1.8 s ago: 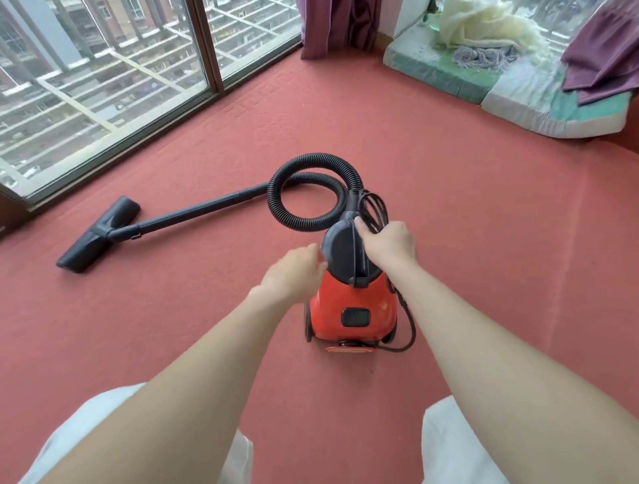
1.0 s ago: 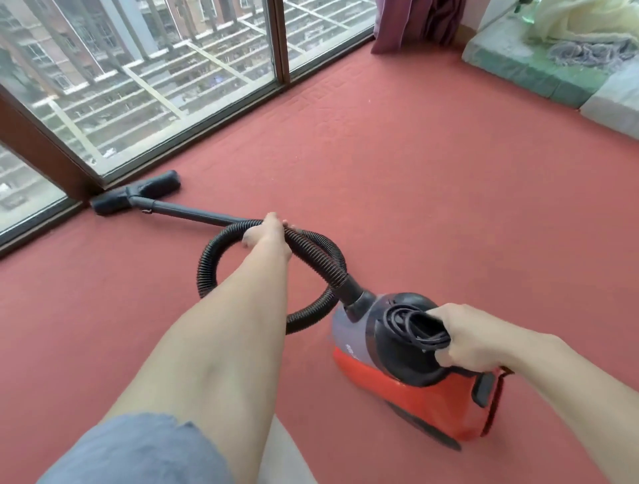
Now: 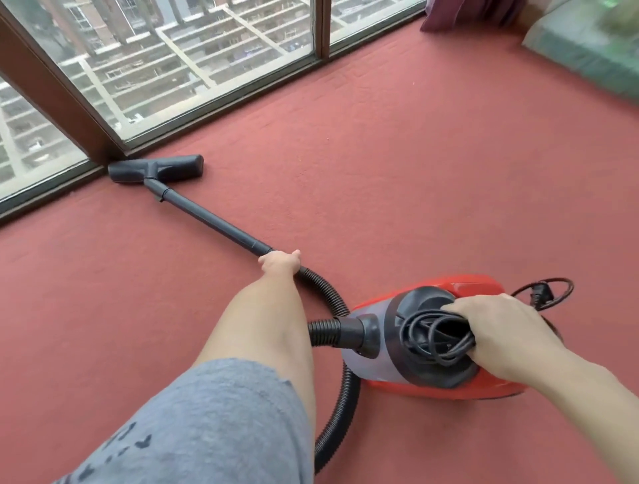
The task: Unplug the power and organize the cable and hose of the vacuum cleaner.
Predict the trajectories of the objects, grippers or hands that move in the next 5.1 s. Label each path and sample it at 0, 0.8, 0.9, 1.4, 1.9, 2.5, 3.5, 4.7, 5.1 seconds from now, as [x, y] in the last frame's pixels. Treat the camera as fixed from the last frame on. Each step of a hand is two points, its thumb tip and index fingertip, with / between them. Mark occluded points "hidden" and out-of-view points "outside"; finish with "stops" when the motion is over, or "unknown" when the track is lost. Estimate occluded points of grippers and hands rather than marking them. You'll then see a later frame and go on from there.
red canister vacuum cleaner with coiled cord: [439, 341] [444, 340] [443, 342] [446, 345] [442, 349] [443, 358] [440, 363] hidden hidden
black vacuum wand with hose and floor nozzle: [222, 228] [305, 113] [371, 70] [525, 250] [608, 292] outside outside hidden hidden
left hand: [298, 250]/[270, 266] [329, 182]/[322, 198] [352, 164]/[343, 175] [410, 232]/[396, 214] [437, 255]/[410, 274] [434, 339]/[428, 292] [419, 300]/[425, 283] unknown
right hand: [465, 332]/[439, 322] [472, 319]/[449, 319] [470, 322]/[443, 318] [465, 321]/[441, 311] [461, 311]/[448, 286] [450, 319]/[453, 287] [464, 327]/[454, 291] unknown

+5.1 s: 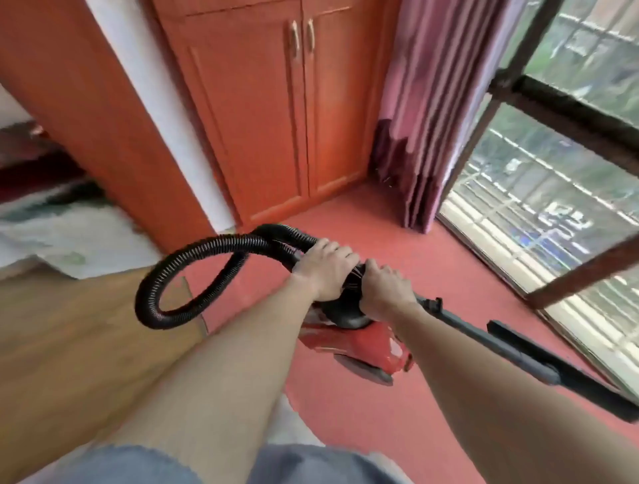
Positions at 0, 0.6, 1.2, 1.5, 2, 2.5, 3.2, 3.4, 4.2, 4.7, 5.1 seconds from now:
red canister vacuum cleaner with coiled cord: [351, 329] [154, 311] [80, 257] [39, 266] outside outside outside outside outside outside outside
black vacuum wand with hose and floor nozzle: [444, 317] [222, 267] [129, 206] [80, 211] outside outside outside outside outside outside outside
left hand: [338, 280]/[351, 263] [126, 276]/[141, 247] [39, 244]/[46, 219] outside outside outside outside outside outside outside outside
right hand: [369, 298]/[370, 275] [158, 282]/[161, 254] [70, 231]/[66, 214] [25, 248]/[17, 231] outside outside outside outside outside outside outside

